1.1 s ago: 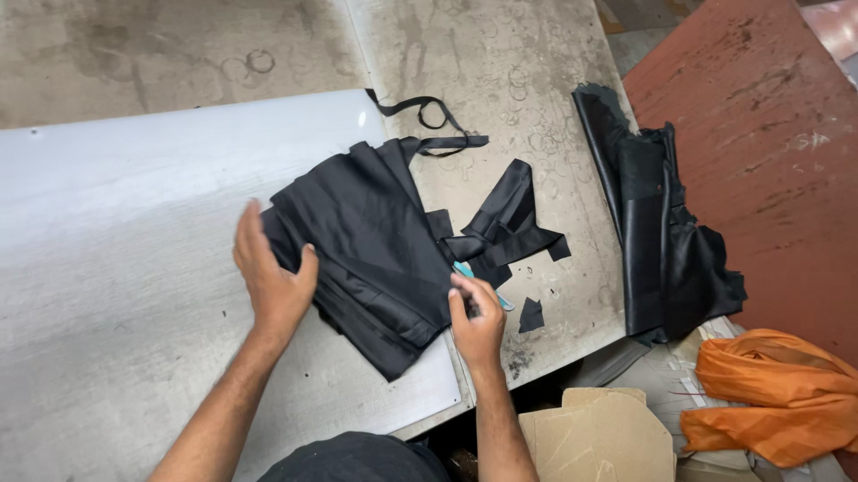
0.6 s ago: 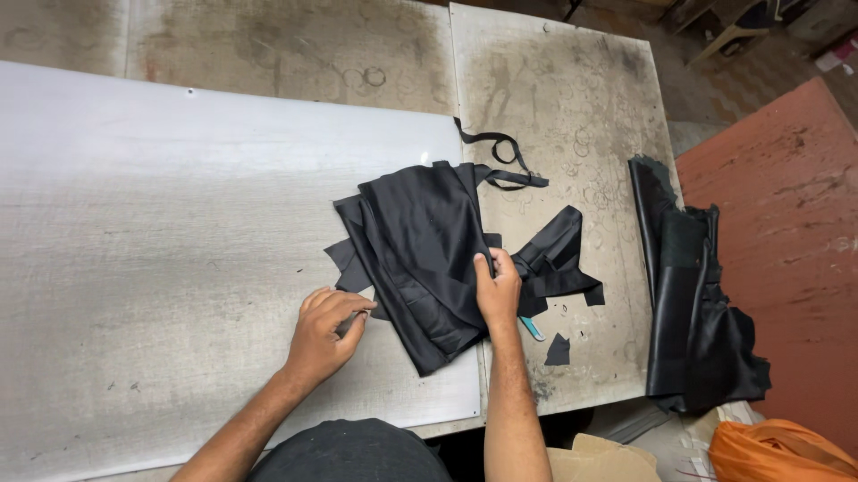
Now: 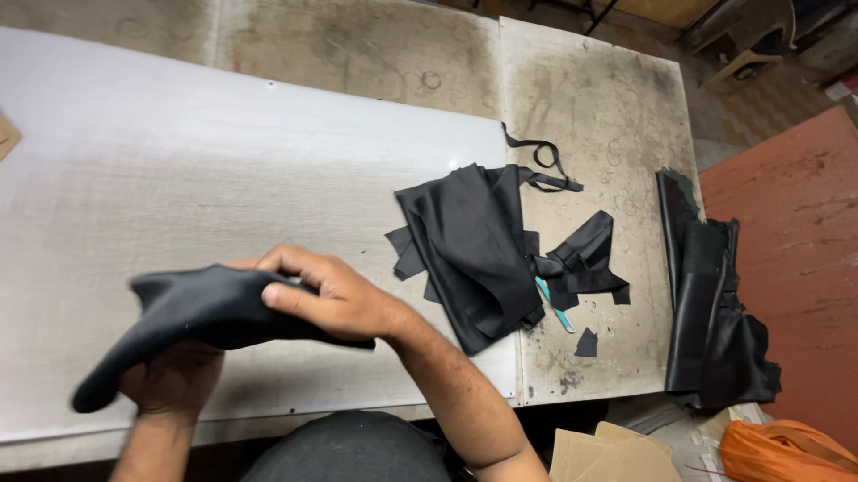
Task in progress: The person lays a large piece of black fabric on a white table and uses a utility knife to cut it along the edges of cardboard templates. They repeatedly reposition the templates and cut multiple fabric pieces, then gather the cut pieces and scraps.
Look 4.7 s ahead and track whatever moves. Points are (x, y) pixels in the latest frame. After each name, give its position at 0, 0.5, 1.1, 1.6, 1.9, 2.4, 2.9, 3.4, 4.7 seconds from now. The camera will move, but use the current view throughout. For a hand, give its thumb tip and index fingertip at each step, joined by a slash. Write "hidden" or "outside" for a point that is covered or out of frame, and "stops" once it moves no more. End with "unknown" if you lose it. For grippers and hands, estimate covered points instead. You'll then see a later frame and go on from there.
large black satin fabric piece: (214, 311) (187, 268) (204, 277) (184, 222) (221, 219) (199, 217) (209, 226) (209, 263) (194, 268)
left hand: (172, 330)/(195, 303) (148, 308)/(164, 308) (169, 289)/(138, 317) (186, 253)/(193, 242) (179, 288)/(184, 269) (211, 204)/(215, 184) (234, 331)/(252, 326) (234, 241)/(241, 223) (277, 344)/(353, 319)
right hand: (265, 297)/(251, 295) (250, 311)/(255, 281) (218, 340)/(216, 329) (268, 246)/(265, 227) (265, 378)/(262, 372) (339, 474)/outside (344, 477)/(346, 471) (362, 473)/(355, 465) (313, 445)/(326, 389)

